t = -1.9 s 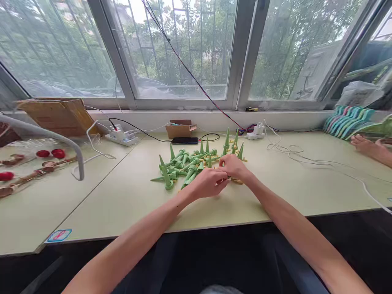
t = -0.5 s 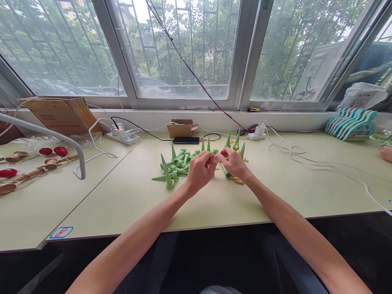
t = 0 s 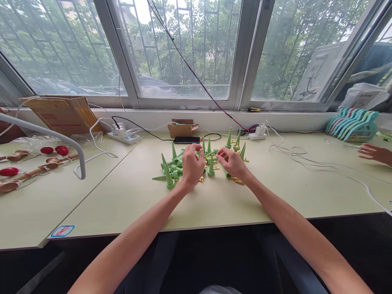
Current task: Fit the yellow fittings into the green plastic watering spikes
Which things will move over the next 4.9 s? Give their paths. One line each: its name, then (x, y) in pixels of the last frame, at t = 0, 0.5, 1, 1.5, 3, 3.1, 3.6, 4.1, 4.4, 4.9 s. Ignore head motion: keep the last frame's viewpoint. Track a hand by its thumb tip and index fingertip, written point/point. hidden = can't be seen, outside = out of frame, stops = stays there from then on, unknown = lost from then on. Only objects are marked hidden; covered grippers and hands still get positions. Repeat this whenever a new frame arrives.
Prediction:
left hand: (202, 150)/(204, 150) (208, 154)/(210, 156) (210, 157)/(213, 161) (210, 158)/(213, 161) (217, 154)/(214, 161) (219, 158)/(215, 160) (217, 163)/(212, 169) (217, 166)/(216, 171) stops

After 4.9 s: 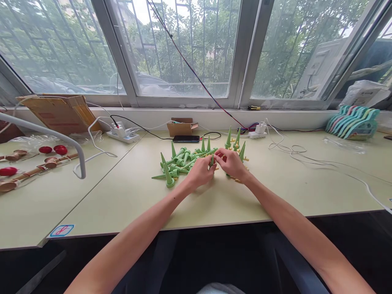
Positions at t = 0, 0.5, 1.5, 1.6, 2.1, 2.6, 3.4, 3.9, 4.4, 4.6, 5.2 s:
green plastic watering spike: (212, 162) (212, 162) (212, 162) (212, 162) (212, 162) (212, 162) (212, 163) (213, 162) (209, 159) (207, 157) (204, 154)
left hand: (215, 165)/(214, 168) (215, 164)/(215, 168) (215, 165)/(214, 168) (216, 165)/(214, 169) (215, 165)/(214, 169) (216, 165)/(214, 169) (216, 165)/(214, 169) (216, 165)/(215, 169) (214, 159)/(213, 165) (211, 157)/(211, 162) (209, 154)/(208, 158)

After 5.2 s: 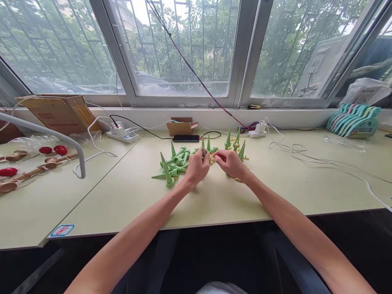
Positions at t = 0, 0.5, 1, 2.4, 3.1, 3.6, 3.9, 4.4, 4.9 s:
right hand: (216, 157)/(214, 162) (216, 157)/(214, 161) (215, 156)/(217, 162) (213, 155)/(219, 162) (213, 157)/(215, 161) (214, 155)/(219, 161) (214, 153)/(223, 163) (214, 156)/(216, 161) (214, 154)/(220, 162)

